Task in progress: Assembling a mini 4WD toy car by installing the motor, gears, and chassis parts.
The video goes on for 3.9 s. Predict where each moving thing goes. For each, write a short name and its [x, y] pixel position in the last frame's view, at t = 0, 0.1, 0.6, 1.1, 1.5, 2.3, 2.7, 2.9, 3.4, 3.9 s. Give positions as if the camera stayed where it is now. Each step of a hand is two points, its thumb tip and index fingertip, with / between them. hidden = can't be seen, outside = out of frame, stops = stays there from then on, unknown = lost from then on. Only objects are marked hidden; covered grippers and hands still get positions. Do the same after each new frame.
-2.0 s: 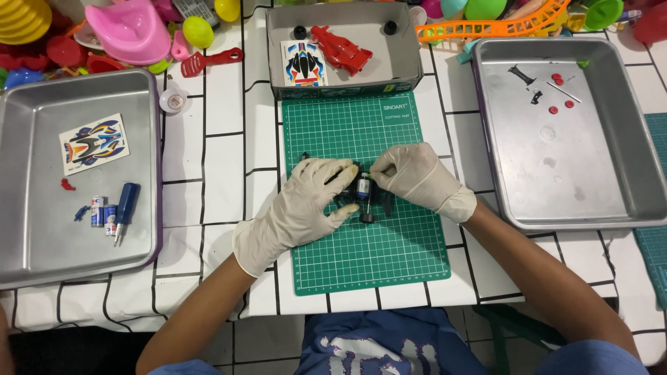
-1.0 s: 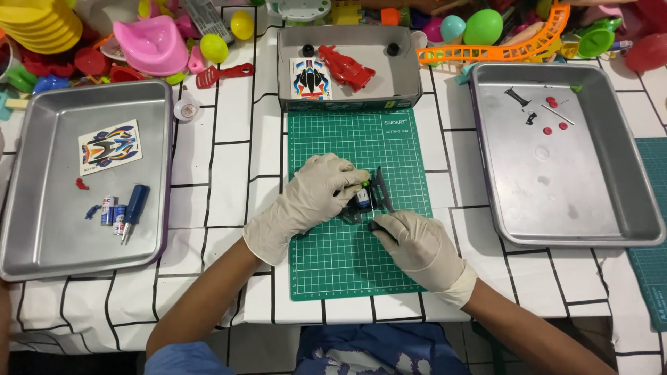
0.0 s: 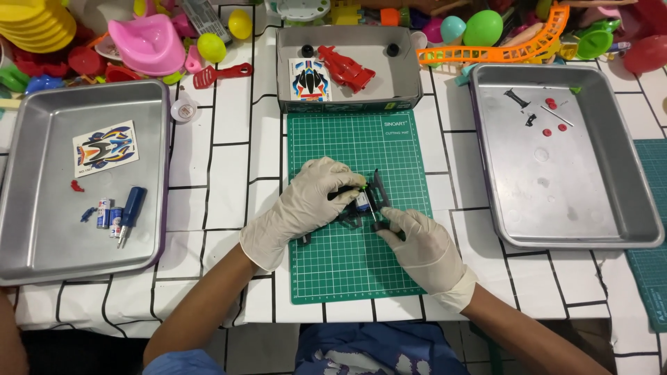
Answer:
black toy car chassis with motor: [349, 204] [349, 204] [349, 205] [348, 204] [349, 202] [335, 191] stops
metal axle with black wheel: [378, 224] [379, 223] [382, 219] [381, 220] [386, 209] [375, 195] stops
left hand: [356, 194]/[364, 183] [357, 197]/[362, 183] [362, 236]/[356, 182] [361, 236]/[359, 181] [370, 223]/[354, 178] [354, 211]/[342, 166] stops
right hand: [381, 231]/[386, 216] [379, 228]/[383, 214] [379, 228]/[386, 216] [378, 224]/[386, 215] [384, 216]/[389, 204] [372, 205]/[379, 188] [373, 202]/[381, 190] [373, 202]/[380, 193] stops

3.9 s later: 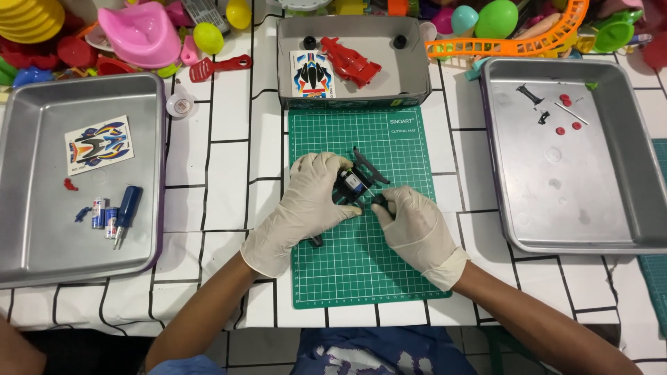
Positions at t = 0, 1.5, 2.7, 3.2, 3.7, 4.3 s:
metal axle with black wheel: [378, 199] [362, 217] stops
left hand: [356, 216]/[349, 167] [363, 228]/[353, 171] stops
right hand: [379, 207]/[386, 199] [361, 237]/[361, 171] [363, 226]/[363, 176] stops

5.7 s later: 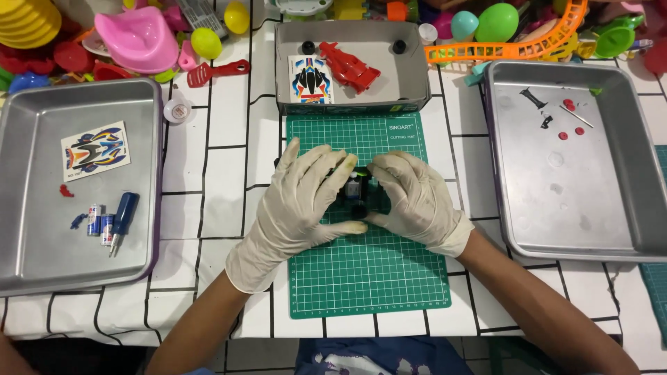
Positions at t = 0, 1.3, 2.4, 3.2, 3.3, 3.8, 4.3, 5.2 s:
left hand: [375, 234]/[357, 156] [358, 230]/[354, 176] [362, 229]/[357, 175] [359, 232]/[352, 175] [360, 231]/[353, 178] [359, 223]/[356, 179] [358, 228]/[355, 154] [355, 221]/[327, 168]
right hand: [362, 218]/[370, 168] [357, 238]/[360, 171] [354, 228]/[360, 176] [355, 227]/[361, 175] [358, 229]/[362, 175] [360, 218]/[364, 179] [361, 224]/[361, 168] [414, 47]/[416, 58]

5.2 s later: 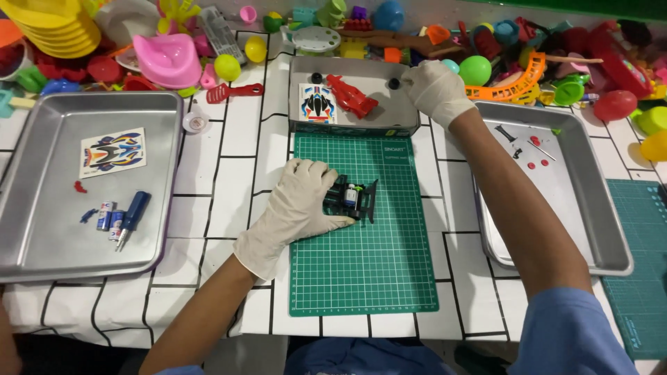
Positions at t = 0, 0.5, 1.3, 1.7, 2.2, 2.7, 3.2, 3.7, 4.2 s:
black toy car chassis with motor: [338, 197] [338, 195] [355, 203] [357, 202] [355, 205] [353, 205] [351, 205] [342, 196] [340, 192]
metal axle with black wheel: [355, 214] [356, 213] [364, 225] [366, 223] [365, 225] [362, 226] [362, 226] [366, 218] [364, 214]
black toy wheel: [394, 83] [390, 117] [383, 171] [376, 181] [374, 184] [371, 185] [369, 187] [371, 182] [368, 179]
left hand: [354, 225]/[332, 175] [355, 221]/[335, 172] [364, 231]/[361, 171] [370, 224]/[368, 169] [362, 222]/[364, 172] [358, 228]/[360, 172] [357, 229]/[358, 171] [341, 235]/[330, 150] [328, 206]/[316, 161]
right hand: [409, 82]/[410, 91] [397, 73]/[407, 65] [387, 173]/[384, 160] [381, 182]/[376, 173] [380, 186]/[374, 177] [374, 189]/[372, 178] [372, 189]/[367, 182] [360, 240]/[375, 165] [360, 235]/[372, 169]

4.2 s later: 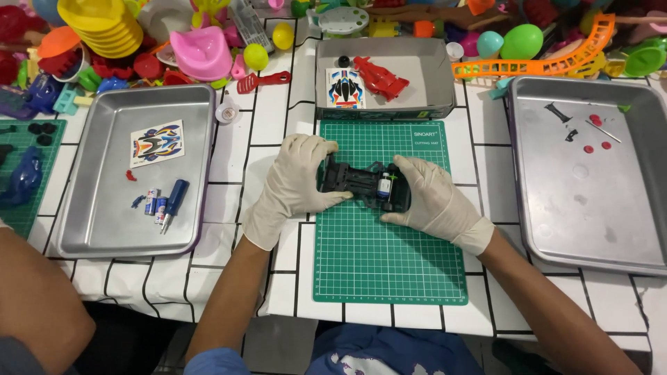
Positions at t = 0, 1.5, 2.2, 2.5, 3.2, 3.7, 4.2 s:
black toy car chassis with motor: [362, 182] [369, 172] [369, 168] [367, 167] [369, 171] [373, 178] [373, 179]
metal axle with black wheel: [387, 205] [394, 195] [395, 188] [395, 188] [392, 190] [403, 193] [399, 198]
black toy wheel: [393, 168] [404, 157] [400, 155] [400, 154] [402, 154] [400, 159] [404, 160]
left hand: [350, 196]/[337, 150] [365, 196]/[340, 128] [353, 181]/[354, 138] [348, 181]/[349, 135] [350, 177]/[349, 143] [359, 202]/[350, 163] [365, 198]/[355, 156]
right hand: [383, 226]/[396, 157] [382, 198]/[402, 145] [391, 197]/[403, 139] [387, 194]/[402, 135] [380, 195]/[398, 143] [410, 169]/[416, 147] [411, 168]/[410, 151]

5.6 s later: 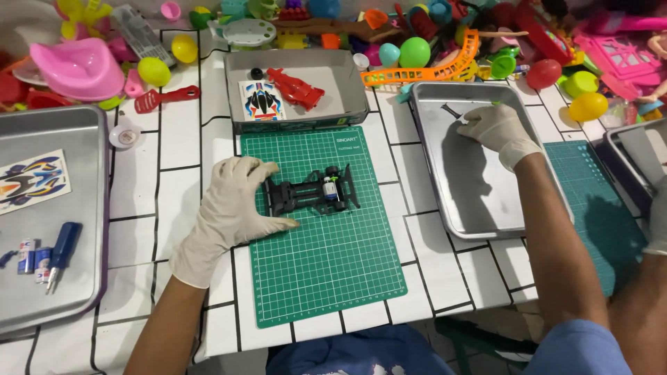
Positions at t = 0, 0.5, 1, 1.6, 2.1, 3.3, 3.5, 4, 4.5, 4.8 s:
black plastic chassis brace: [451, 110] [451, 110] [451, 110] [451, 110] [453, 107] [327, 173] [300, 187] stops
right hand: [459, 129]/[465, 116] [498, 128]/[502, 114] [484, 133]/[488, 129] [474, 116]/[475, 115] [469, 112]/[461, 110] [313, 183]/[302, 160] [308, 201]/[295, 177] [304, 198]/[294, 175] [308, 203]/[301, 175] [309, 209]/[303, 178]

